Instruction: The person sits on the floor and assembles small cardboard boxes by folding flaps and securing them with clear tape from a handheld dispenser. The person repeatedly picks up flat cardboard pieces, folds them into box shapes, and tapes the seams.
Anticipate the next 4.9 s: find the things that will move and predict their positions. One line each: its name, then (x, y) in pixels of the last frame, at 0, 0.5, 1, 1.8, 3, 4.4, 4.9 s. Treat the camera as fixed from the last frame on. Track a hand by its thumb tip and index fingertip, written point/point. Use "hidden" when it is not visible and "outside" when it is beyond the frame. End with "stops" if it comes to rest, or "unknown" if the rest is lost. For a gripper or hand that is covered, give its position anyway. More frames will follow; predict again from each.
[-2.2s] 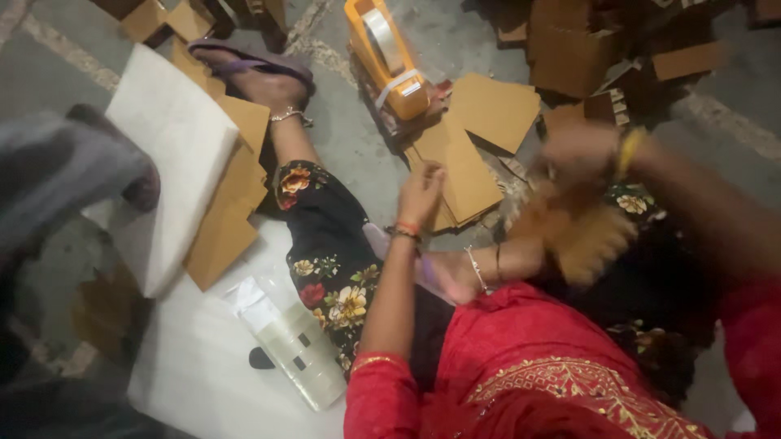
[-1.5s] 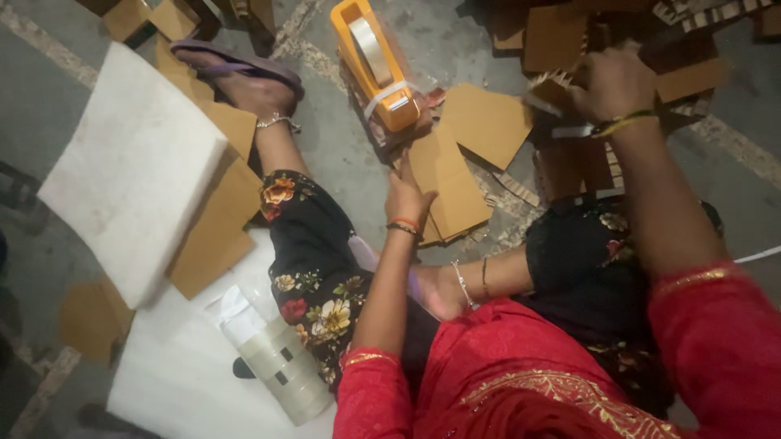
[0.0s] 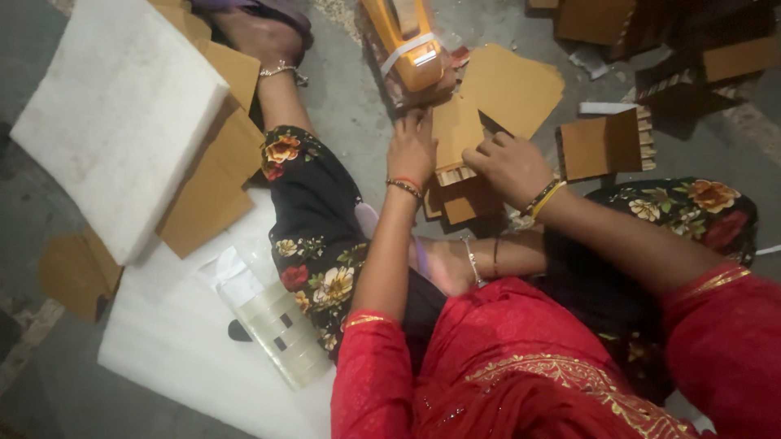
folded honeycomb cardboard corner: (461, 183) (462, 190) (449, 166) (447, 159) (458, 147) (443, 160) (448, 156)
flat brown cardboard square: (512, 89) (512, 89) (498, 87) (460, 182) (447, 171) (453, 181) (443, 181)
left hand: (437, 142)/(430, 109) (454, 178)/(437, 169) (424, 165)/(434, 137) (443, 170)/(440, 136) (423, 146)/(442, 118) (413, 175)/(389, 180) (424, 155)/(430, 128)
right hand: (483, 171)/(474, 161) (472, 164)/(453, 128) (487, 133)/(494, 92) (440, 177)/(460, 154) (469, 132)/(482, 119) (464, 148)/(453, 127) (421, 53)/(423, 53)

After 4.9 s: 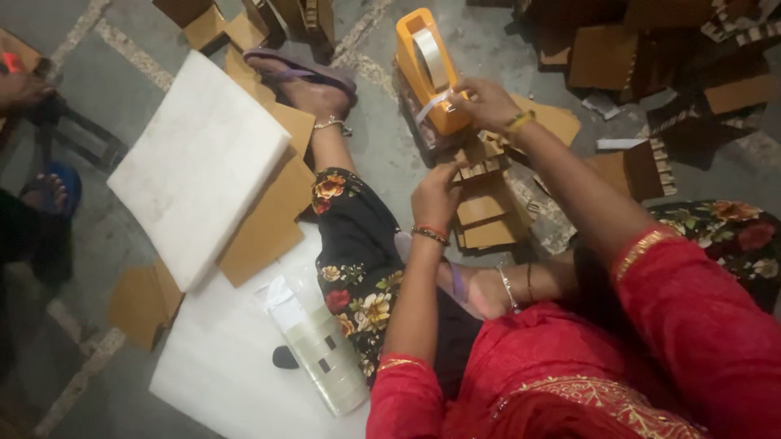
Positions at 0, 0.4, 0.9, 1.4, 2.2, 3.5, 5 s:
folded honeycomb cardboard corner: (481, 189) (486, 176) (485, 177) (504, 183) (494, 187) (503, 185) hidden
folded honeycomb cardboard corner: (632, 172) (632, 172) (632, 172) (632, 172) (632, 172) (632, 172) (562, 159)
flat brown cardboard square: (480, 209) (489, 199) (489, 194) hidden hidden hidden hidden
left hand: (457, 189)/(463, 164) (466, 181)/(463, 158) (459, 179)/(465, 155) (495, 203)/(505, 180) (481, 186)/(481, 168) (490, 192)/(495, 183) (476, 219)/(452, 199)
right hand: (455, 99)/(456, 99) (493, 167)/(501, 183) (465, 126)/(468, 122) (511, 148)/(509, 133) (459, 98)/(461, 83) (499, 166)/(491, 165) (600, 152)/(602, 128)

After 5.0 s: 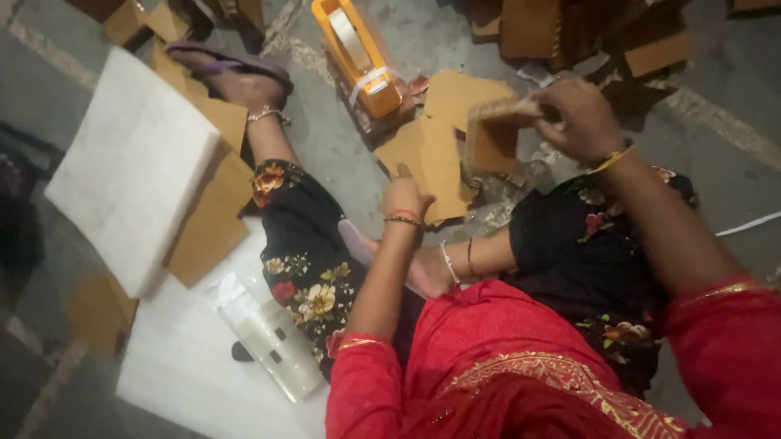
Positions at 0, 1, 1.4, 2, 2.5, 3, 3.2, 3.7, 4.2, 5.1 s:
folded honeycomb cardboard corner: (500, 132) (420, 170) (424, 169) (442, 193) (427, 179) (417, 168) (418, 176) (416, 166) (421, 161) (418, 149)
flat brown cardboard square: (464, 98) (464, 98) (464, 98) (464, 98) (468, 82) (432, 188) (422, 199) (409, 195) (413, 186) (395, 180)
left hand: (431, 200)/(407, 181) (389, 173)/(381, 142) (396, 163)/(391, 140) (421, 190)/(427, 171) (407, 184)/(407, 158) (414, 194)/(404, 153) (421, 198)/(410, 155) (392, 166)/(397, 146) (392, 158)/(402, 140) (394, 148)/(403, 125)
right hand: (535, 122)/(535, 97) (458, 181)/(440, 178) (464, 185)/(441, 185) (457, 120)/(460, 105) (474, 124)/(484, 73) (426, 197)/(433, 144) (425, 210)/(429, 156) (433, 184)/(437, 162) (454, 139)/(448, 120) (439, 153)/(442, 161)

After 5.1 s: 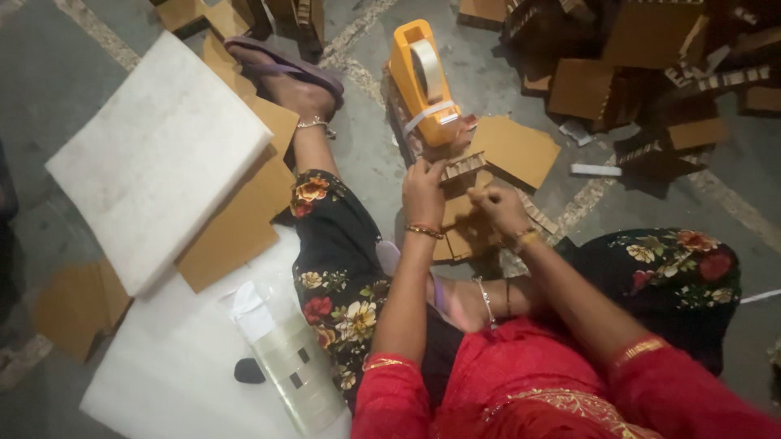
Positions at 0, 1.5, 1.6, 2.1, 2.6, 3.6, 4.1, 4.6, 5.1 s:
folded honeycomb cardboard corner: (463, 185) (465, 190) (470, 189) (435, 172) (455, 208) (464, 192) (465, 202) (470, 194) (458, 196)
flat brown cardboard square: (461, 210) (479, 211) (478, 215) hidden hidden (469, 218) (483, 216) hidden hidden
left hand: (433, 181)/(447, 160) (437, 189)/(454, 169) (452, 198)/(466, 180) (417, 189)/(394, 188) (447, 215)/(440, 183) (442, 189)/(448, 167) (439, 190)/(451, 170) (456, 215)/(470, 190) (432, 198)/(443, 175)
right hand: (472, 192)/(472, 200) (458, 154)/(461, 148) (470, 164)/(473, 145) (471, 195)/(471, 158) (468, 206)/(459, 186) (469, 196)/(476, 207) (439, 147)/(443, 150) (480, 165)/(478, 161) (457, 193)/(454, 175)

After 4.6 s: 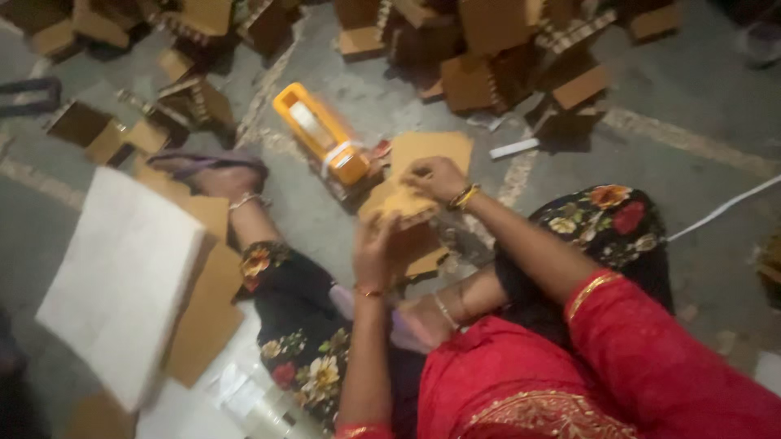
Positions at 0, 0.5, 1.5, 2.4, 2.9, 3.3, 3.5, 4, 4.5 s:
folded honeycomb cardboard corner: (403, 213) (395, 217) (397, 203) (430, 219) (495, 273) hidden hidden hidden hidden
folded honeycomb cardboard corner: (494, 24) (494, 24) (494, 24) (494, 24) (494, 24) (494, 24) (485, 37) (424, 117) (409, 229)
left hand: (392, 239)/(394, 214) (370, 228)/(371, 204) (381, 217)/(374, 197) (424, 241)/(425, 224) (388, 227)/(385, 223) (408, 252)/(382, 239) (405, 253)/(381, 243) (397, 234)/(359, 203) (371, 221)/(347, 203)
right hand: (405, 181)/(405, 177) (394, 214)/(386, 198) (411, 203)/(400, 177) (432, 197)/(426, 187) (465, 250)/(459, 229) unknown

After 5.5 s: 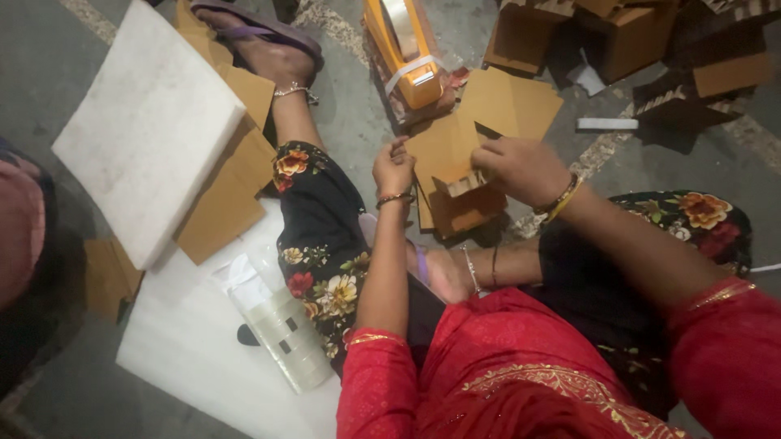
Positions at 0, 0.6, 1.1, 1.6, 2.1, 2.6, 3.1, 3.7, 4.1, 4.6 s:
folded honeycomb cardboard corner: (464, 189) (463, 198) (457, 175) (450, 175) (451, 167) (441, 158) (447, 156) (450, 160) (468, 176) (432, 151)
flat brown cardboard square: (510, 104) (510, 104) (498, 97) (462, 195) (456, 188) (448, 179) (447, 179) (454, 181) hidden hidden
left hand: (408, 158)/(407, 140) (447, 191)/(442, 166) (435, 176)/(433, 152) (437, 188)/(435, 153) (440, 171)/(438, 149) (421, 149)/(434, 125) (424, 151)/(438, 127) (425, 154)/(438, 132) (444, 170)/(452, 156) (428, 180)/(407, 191)
right hand: (484, 181)/(474, 173) (454, 184)/(439, 152) (500, 136)/(512, 90) (448, 207)/(474, 153) (446, 194)/(470, 158) (413, 54)/(433, 44) (461, 150)/(466, 157) (430, 101)/(433, 97) (464, 143)/(459, 137) (454, 154)/(457, 116)

